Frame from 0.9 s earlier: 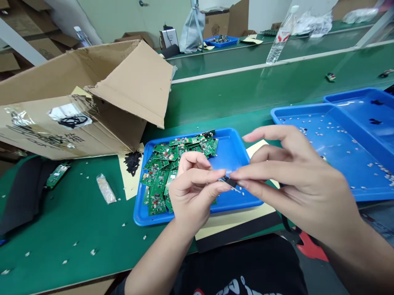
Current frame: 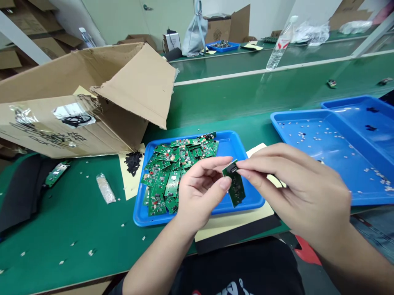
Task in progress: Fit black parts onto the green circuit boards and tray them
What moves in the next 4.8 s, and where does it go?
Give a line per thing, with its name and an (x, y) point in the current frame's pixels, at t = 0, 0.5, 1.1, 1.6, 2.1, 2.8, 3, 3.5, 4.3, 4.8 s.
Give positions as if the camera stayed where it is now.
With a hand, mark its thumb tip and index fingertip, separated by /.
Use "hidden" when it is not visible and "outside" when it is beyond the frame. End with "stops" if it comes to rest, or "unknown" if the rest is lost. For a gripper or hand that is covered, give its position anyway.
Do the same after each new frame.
green circuit board with black part: (235, 183) (224, 179) (226, 179) (216, 201) (219, 156) (217, 161) (217, 160) (220, 161) (239, 163) (235, 173)
left hand: (230, 178)/(230, 161) (222, 165)/(227, 164) (228, 166)/(229, 167) (227, 177)/(235, 168) (246, 190)/(245, 165) (238, 180)/(236, 168) (237, 181)/(237, 170) (236, 191)/(231, 178) (241, 189)/(238, 174) (235, 184)/(246, 167)
right hand: (245, 167)/(237, 171) (244, 172)/(238, 174) (245, 169)/(238, 171) (247, 189)/(230, 191) (242, 174)/(238, 177) (245, 173)/(243, 180) (247, 172)/(244, 179) (247, 182)/(244, 188) (247, 177)/(242, 183) (244, 180)/(240, 185)

